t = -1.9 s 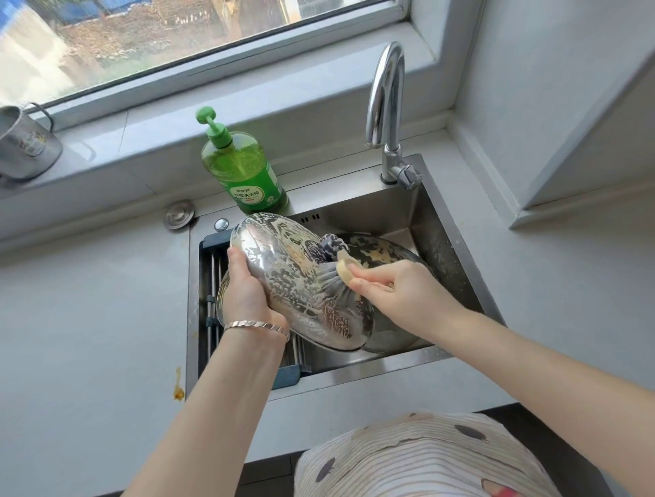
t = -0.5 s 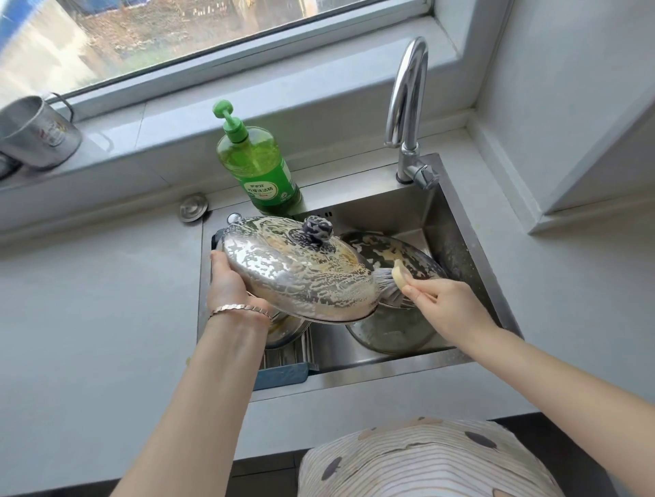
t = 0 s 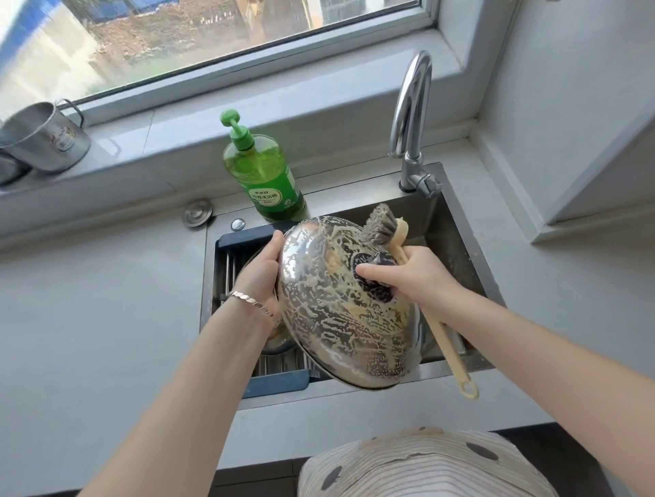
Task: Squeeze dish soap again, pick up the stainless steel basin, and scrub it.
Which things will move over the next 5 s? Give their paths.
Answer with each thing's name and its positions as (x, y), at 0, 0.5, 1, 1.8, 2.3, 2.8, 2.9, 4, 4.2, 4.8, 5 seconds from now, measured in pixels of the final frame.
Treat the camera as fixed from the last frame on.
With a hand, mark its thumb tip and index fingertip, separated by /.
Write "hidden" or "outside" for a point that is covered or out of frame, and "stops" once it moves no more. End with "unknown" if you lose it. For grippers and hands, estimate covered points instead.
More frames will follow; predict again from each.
stainless steel lid with black knob: (346, 302) (345, 273) (325, 284) (315, 286) (296, 271) (303, 274) (304, 271) (321, 297) (326, 291) (293, 265) (286, 262)
long-handled beige dish brush: (426, 305) (418, 291) (442, 319) (460, 321) (444, 329) (455, 317) (459, 317) (471, 304) (417, 258) (400, 270) (374, 284)
left hand: (285, 231)/(313, 247) (339, 273)/(324, 263) (325, 267)/(314, 268) (311, 267)/(299, 267) (286, 251)/(281, 263) (271, 260)/(283, 259) (273, 260)/(294, 258) (287, 272)/(301, 265) (285, 263)/(299, 255) (261, 256)/(263, 263) (264, 253)/(264, 263)
right hand: (354, 267)/(367, 265) (378, 217)/(377, 247) (364, 289)/(353, 250) (370, 279)/(370, 263) (355, 297)/(358, 265) (373, 285)/(374, 254) (370, 300)/(368, 267) (380, 285)/(376, 259) (409, 247)/(409, 237) (386, 266)/(388, 253) (363, 287)/(366, 256)

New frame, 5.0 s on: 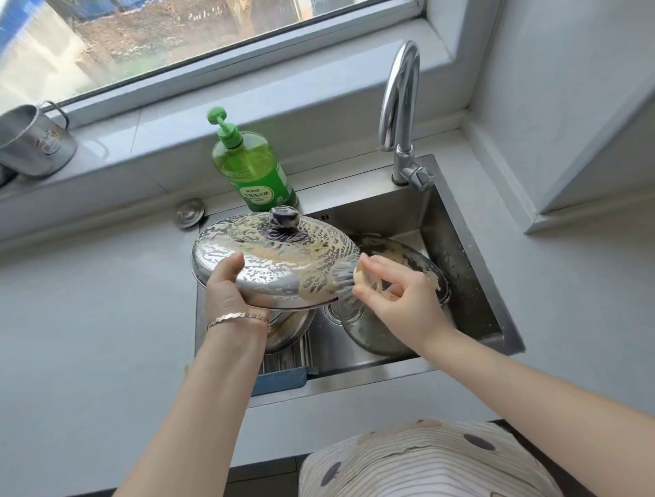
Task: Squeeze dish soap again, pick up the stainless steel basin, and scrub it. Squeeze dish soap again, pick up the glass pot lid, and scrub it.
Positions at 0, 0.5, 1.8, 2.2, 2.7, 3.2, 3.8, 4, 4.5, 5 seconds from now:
stainless steel lid with black knob: (278, 260) (294, 259) (406, 255) (389, 247) stops
long-handled beige dish brush: (366, 280) (474, 315) (474, 252) (418, 274) (303, 219) (284, 208) (293, 235) (298, 257) (312, 280) (340, 281)
glass pot lid with black knob: (287, 323) (287, 323) (287, 323) (287, 323) (287, 323) (287, 323) (287, 323) (224, 267) (217, 275) (207, 275)
left hand: (255, 253)/(254, 263) (286, 241)/(274, 245) (388, 276)/(402, 258) (297, 207)/(302, 199) (235, 115)/(246, 110) (236, 120)/(254, 122) (216, 223)/(197, 213) (244, 316)/(242, 323) (263, 329)/(258, 310) (259, 319)/(260, 289)
right hand: (356, 283)/(358, 252) (397, 287)/(396, 264) (466, 244)/(468, 235) (380, 209)/(370, 225) (271, 156)/(260, 177) (254, 152)/(245, 173) (269, 205)/(271, 226) (283, 233)/(285, 252) (293, 256)/(296, 275) (306, 236)/(302, 258)

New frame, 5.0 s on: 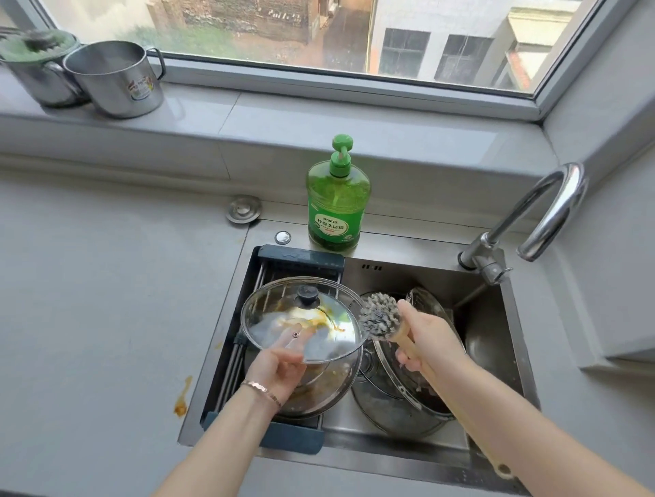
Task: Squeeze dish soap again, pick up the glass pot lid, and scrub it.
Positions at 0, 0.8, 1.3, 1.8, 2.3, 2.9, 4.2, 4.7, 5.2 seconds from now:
long-handled beige dish brush: (422, 367) (495, 437) (513, 460) (502, 446) (532, 406) (545, 429) (448, 359) (499, 444) (487, 446)
glass pot lid with black knob: (304, 319) (377, 326) (365, 323) (372, 335) (391, 342) (391, 353) (395, 397) (371, 379) (377, 378)
left hand: (305, 365)/(309, 328) (361, 390)/(390, 342) (355, 387)/(379, 334) (357, 395)/(382, 335) (374, 402)/(411, 342) (374, 407)/(417, 355) (390, 337)/(403, 359) (364, 321)/(376, 341) (379, 318)/(386, 343)
right hand: (395, 302)/(383, 323) (393, 384)/(395, 344) (414, 389)/(418, 350) (432, 375)/(441, 343) (428, 332)/(426, 313) (428, 342)/(437, 345) (425, 360)/(445, 307) (403, 414)/(393, 357) (398, 408)/(384, 362)

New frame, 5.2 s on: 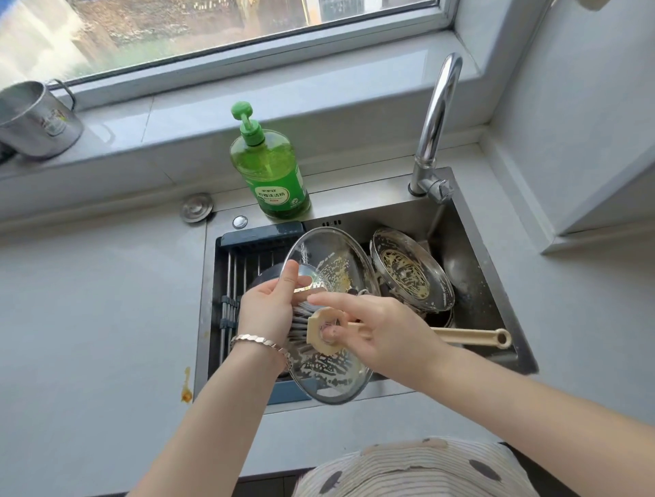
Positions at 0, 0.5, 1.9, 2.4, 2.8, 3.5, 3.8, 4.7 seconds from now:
long-handled beige dish brush: (404, 334) (407, 339) (419, 351) (362, 258) (360, 262) (410, 308) (407, 289) (357, 258)
glass pot lid with black knob: (330, 315) (335, 325) (330, 307) (337, 321) (335, 314) (346, 295) (361, 315) (334, 334)
left hand: (297, 258)/(314, 279) (299, 267)/(316, 288) (284, 267)/(308, 290) (293, 266)/(313, 292) (297, 278)/(313, 297) (315, 284)/(327, 289) (330, 332)/(333, 302) (296, 355)/(303, 335)
right hand: (321, 326)/(304, 293) (336, 354)/(317, 324) (332, 348)/(315, 327) (351, 259)/(348, 244) (354, 270)/(351, 250) (361, 265)/(398, 217) (368, 292)/(380, 222) (362, 266)/(342, 239)

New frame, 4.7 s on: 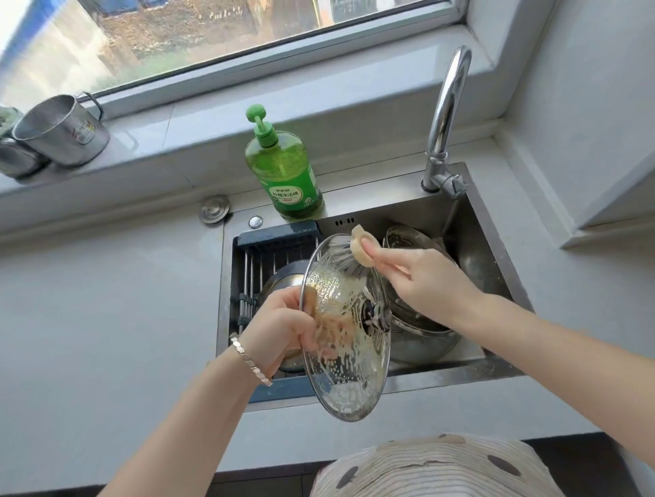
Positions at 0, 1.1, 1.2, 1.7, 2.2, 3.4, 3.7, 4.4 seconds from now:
long-handled beige dish brush: (368, 251) (395, 242) (371, 254) (366, 248) (406, 244) (389, 224) (409, 265) (474, 317)
glass pot lid with black knob: (346, 326) (343, 302) (340, 299) (339, 295) (328, 283) (348, 309) (331, 291) (378, 274)
left hand: (310, 345)/(316, 327) (301, 336)/(315, 310) (300, 333)/(314, 308) (300, 328)/(318, 298) (282, 318)/(307, 263) (298, 343)/(326, 305) (284, 331)/(318, 284) (368, 351)/(374, 337)
right hand: (373, 259)/(353, 233) (397, 254)/(384, 229) (383, 265)/(368, 235) (374, 265)/(354, 246) (406, 254)/(395, 231) (397, 235)/(382, 215) (415, 273)/(402, 255) (437, 279)/(445, 270)

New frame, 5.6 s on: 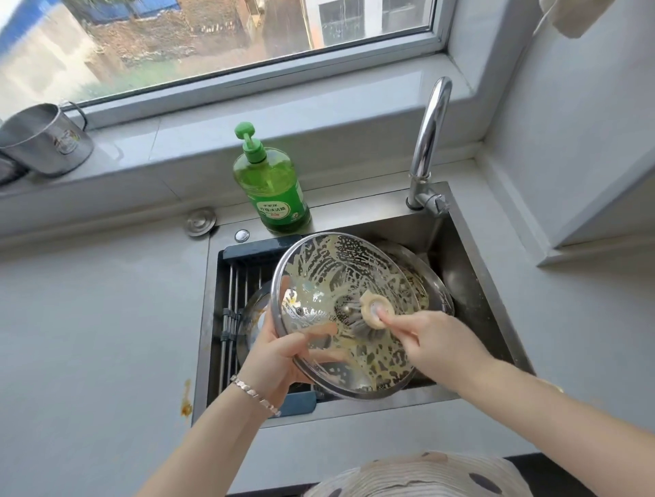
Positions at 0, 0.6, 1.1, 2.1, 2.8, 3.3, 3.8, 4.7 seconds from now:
long-handled beige dish brush: (430, 337) (388, 263) (367, 256) (423, 339) (367, 299) (444, 363) (446, 365) (381, 292)
glass pot lid with black knob: (346, 315) (375, 328) (380, 316) (354, 314) (348, 319) (335, 307) (329, 305) (357, 340)
left hand: (317, 352)/(308, 282) (330, 366)/(333, 300) (346, 352)/(360, 295) (314, 347)/(329, 293) (315, 349)/(325, 288) (295, 348)/(305, 286) (291, 341)/(294, 271) (308, 361)/(316, 291)
right hand: (394, 317)/(369, 300) (393, 266)/(373, 249) (367, 265)/(352, 244) (365, 329)/(336, 311) (375, 306)/(350, 286) (388, 362)/(356, 347) (382, 364)/(352, 354) (391, 302)/(364, 279)

